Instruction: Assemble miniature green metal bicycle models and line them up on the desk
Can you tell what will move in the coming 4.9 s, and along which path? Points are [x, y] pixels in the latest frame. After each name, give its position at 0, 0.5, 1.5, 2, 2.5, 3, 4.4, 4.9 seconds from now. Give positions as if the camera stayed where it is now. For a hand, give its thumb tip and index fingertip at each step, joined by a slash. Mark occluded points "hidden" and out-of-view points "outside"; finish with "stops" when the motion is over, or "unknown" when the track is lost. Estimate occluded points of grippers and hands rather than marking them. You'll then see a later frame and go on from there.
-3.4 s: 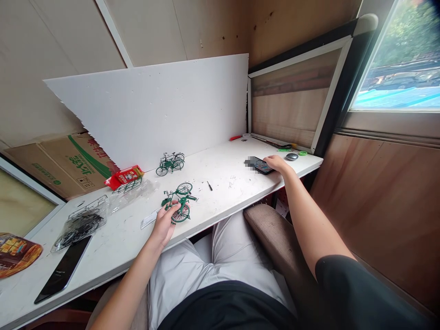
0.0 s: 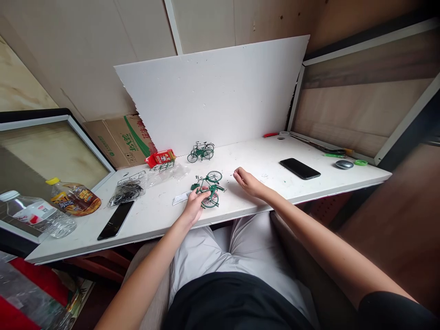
right hand: [234, 175]/[236, 179] [221, 186]/[223, 188] [220, 184]/[222, 187] [219, 190]/[218, 194] [220, 190]/[216, 195] [218, 191]/[215, 193] [216, 194]/[216, 196] [217, 189]/[217, 191]

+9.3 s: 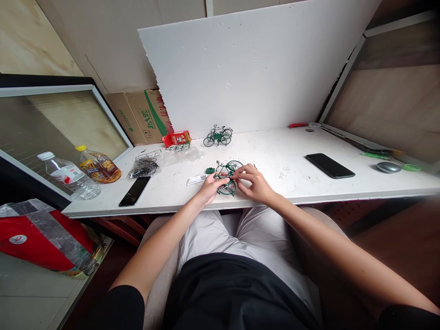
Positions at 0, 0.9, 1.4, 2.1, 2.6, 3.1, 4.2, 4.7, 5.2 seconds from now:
small black screwdriver: [255, 166] [255, 166] [255, 166] [260, 163] [247, 165] [243, 170] stops
right hand: [238, 181]/[230, 180] [237, 180]/[230, 177] [251, 171]/[260, 173] [260, 158]/[261, 159] [246, 162]/[247, 163] [243, 167]/[245, 168] [240, 170]/[243, 170] stops

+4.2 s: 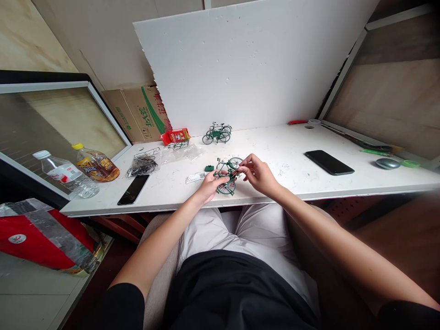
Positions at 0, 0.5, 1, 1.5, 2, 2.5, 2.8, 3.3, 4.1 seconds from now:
right hand: [239, 167]/[242, 167] [239, 168]/[241, 168] [239, 168]/[241, 168] [239, 172]/[240, 171] [235, 172]/[241, 174] [235, 174]/[245, 180] [241, 174]/[246, 180] [240, 173]/[244, 175] [241, 165]/[241, 166]

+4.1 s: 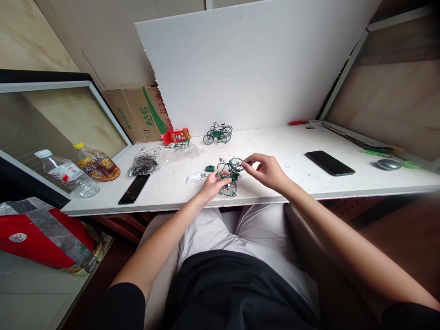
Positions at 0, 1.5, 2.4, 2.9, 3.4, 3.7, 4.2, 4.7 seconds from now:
small black screwdriver: [245, 167] [239, 173] [241, 171] [241, 172] stops
right hand: [242, 165]/[242, 167] [237, 174]/[239, 177] [243, 169]/[248, 175] [242, 171]/[253, 181] [243, 168]/[250, 177] [242, 173]/[251, 181] [244, 175]/[255, 182] [243, 178]/[250, 185]

